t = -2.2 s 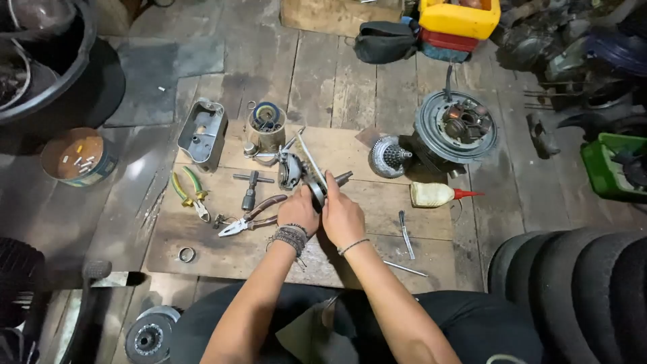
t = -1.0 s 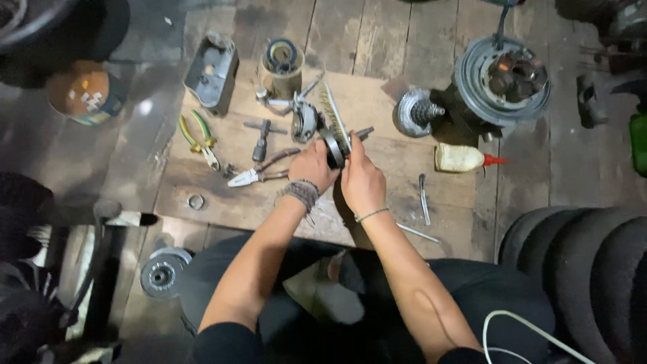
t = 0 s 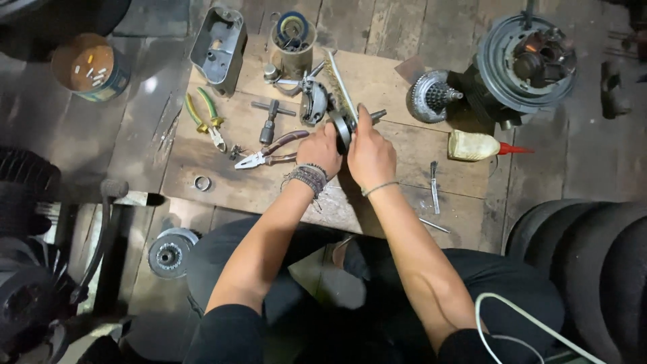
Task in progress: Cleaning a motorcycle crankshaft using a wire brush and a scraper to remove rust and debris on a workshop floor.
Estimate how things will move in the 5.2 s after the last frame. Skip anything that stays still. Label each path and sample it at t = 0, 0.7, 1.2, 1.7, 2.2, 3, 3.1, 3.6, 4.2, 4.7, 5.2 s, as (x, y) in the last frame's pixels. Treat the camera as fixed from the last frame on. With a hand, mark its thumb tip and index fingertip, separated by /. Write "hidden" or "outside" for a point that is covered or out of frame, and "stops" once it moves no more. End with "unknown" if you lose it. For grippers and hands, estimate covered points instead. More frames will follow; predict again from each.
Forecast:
steel crankshaft with connecting rod: (341, 131) (342, 133) (339, 130) (340, 131) (344, 130) (340, 136) (343, 135) (341, 133) (341, 134) (340, 131) (362, 142)
wire brush with red and white handle: (344, 90) (345, 98) (338, 92) (347, 100) (359, 123) (340, 100) (343, 106) (338, 95) (339, 105) (345, 99) (379, 118)
left hand: (343, 155)/(330, 140) (347, 160)/(329, 138) (338, 154)/(328, 139) (344, 157)/(329, 134) (349, 154)/(328, 131) (342, 157)/(327, 133) (346, 159)/(329, 138) (343, 156)/(329, 140) (343, 155)/(330, 141) (348, 156)/(329, 141) (361, 171)/(344, 152)
right hand: (355, 137)/(360, 106) (353, 147)/(361, 117) (349, 138)/(357, 104) (354, 145)/(364, 112) (363, 165)/(372, 136) (353, 145)/(359, 111) (359, 153)/(362, 119) (353, 145)/(358, 110) (354, 156)/(359, 118) (359, 142)/(365, 109) (391, 167)/(398, 134)

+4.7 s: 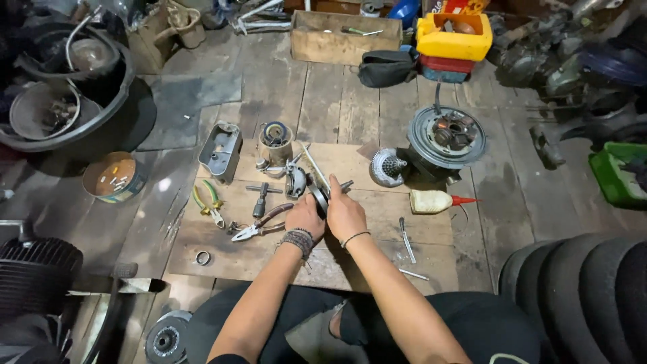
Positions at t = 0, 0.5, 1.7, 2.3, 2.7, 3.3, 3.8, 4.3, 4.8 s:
steel crankshaft with connecting rod: (319, 199) (337, 205) (333, 208) stops
wire brush with red and white handle: (316, 172) (343, 182) (336, 178) (331, 186) (343, 211) (342, 208) (344, 208) (341, 209) (331, 195)
left hand: (328, 219)/(312, 208) (340, 230)/(324, 215) (339, 231)/(321, 217) (339, 232)/(321, 217) (339, 233)/(322, 216) (340, 229)/(321, 212) (338, 232)/(322, 218) stops
right hand: (331, 202)/(332, 177) (359, 219)/(361, 193) (347, 213)/(349, 191) (346, 221)/(345, 200) (358, 247)/(359, 223) (355, 243)/(358, 218) (355, 247)/(360, 222) (353, 246)/(356, 221) (347, 234)/(348, 205)

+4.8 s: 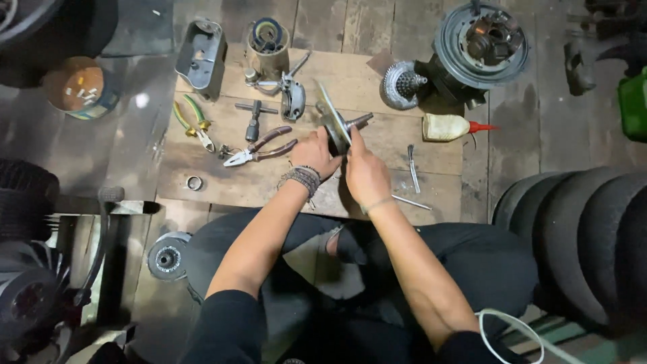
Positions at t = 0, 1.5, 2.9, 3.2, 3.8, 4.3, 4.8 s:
wire brush with red and white handle: (335, 115) (390, 101) (345, 86) (361, 137) (362, 138) (348, 114) (332, 90)
right hand: (351, 161)/(354, 129) (388, 143)/(399, 118) (360, 130)/(365, 105) (373, 180)/(377, 150) (373, 181)/(378, 154) (361, 157)/(365, 128) (351, 133)/(351, 105)

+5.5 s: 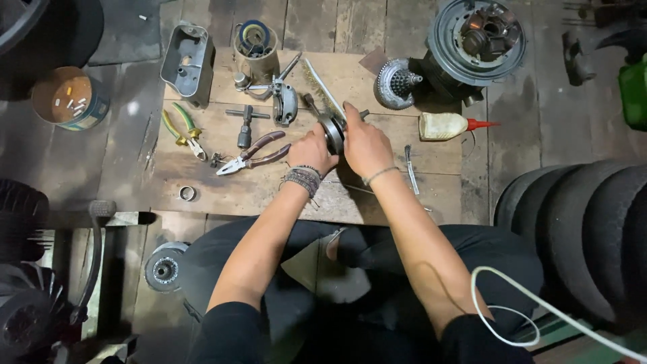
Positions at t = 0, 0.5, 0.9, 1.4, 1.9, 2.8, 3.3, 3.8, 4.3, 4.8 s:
steel crankshaft with connecting rod: (333, 133) (334, 131) (334, 130) (336, 135) (333, 133) (337, 135) (339, 136) (337, 135) (352, 144) (345, 154)
wire brush with red and white handle: (325, 91) (335, 97) (355, 140) (336, 114) (325, 92) (356, 137) (352, 101) (339, 93) (395, 134) (344, 119)
left hand: (340, 159)/(320, 141) (342, 156)/(319, 140) (345, 158)/(320, 141) (341, 160)/(320, 141) (338, 160)/(320, 141) (342, 162)/(322, 141) (341, 161)/(323, 142) (342, 162)/(322, 141) (358, 171)/(334, 154) (349, 177)/(327, 159)
right hand: (348, 134)/(347, 106) (355, 141)/(354, 114) (367, 180)/(370, 157) (353, 158)/(354, 134) (348, 138)/(348, 113) (364, 183)/(374, 149) (360, 151)/(370, 117) (356, 141)/(360, 106) (396, 176)/(408, 148) (360, 165)/(362, 138)

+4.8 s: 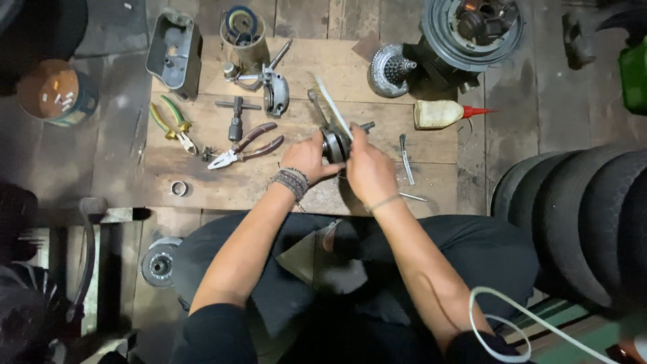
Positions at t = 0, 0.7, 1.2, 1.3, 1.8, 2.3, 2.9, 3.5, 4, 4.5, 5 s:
wire brush with red and white handle: (334, 109) (327, 96) (342, 122) (327, 105) (352, 153) (350, 137) (338, 110) (323, 106) (315, 93) (341, 129) (362, 135)
left hand: (341, 168)/(318, 150) (342, 172)/(319, 153) (344, 170)/(321, 153) (344, 170)/(319, 153) (341, 166)/(319, 145) (344, 161)/(318, 146) (347, 157)/(315, 134) (334, 158)/(314, 141) stops
right hand: (351, 156)/(353, 128) (350, 141)/(353, 111) (363, 170)/(365, 136) (349, 154)/(351, 119) (365, 194)/(371, 165) (363, 180)/(367, 150) (356, 158)/(359, 127) (346, 156)/(345, 123) (340, 138)/(342, 108) (362, 173)/(363, 141) (374, 179)/(377, 146)

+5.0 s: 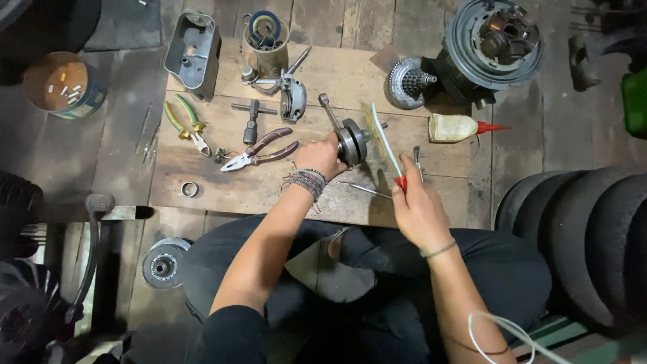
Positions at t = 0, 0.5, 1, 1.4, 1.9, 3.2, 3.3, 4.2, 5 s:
wire brush with red and white handle: (385, 146) (339, 113) (334, 119) (352, 145) (358, 155) (359, 145) (349, 117) (346, 111) (367, 155)
right hand: (395, 189)/(399, 157) (368, 162)/(352, 126) (363, 167)/(346, 130) (375, 200)/(363, 156) (383, 206)/(370, 164) (377, 200)/(368, 158) (367, 169)/(358, 127) (367, 165)/(356, 124) (391, 214)/(379, 172)

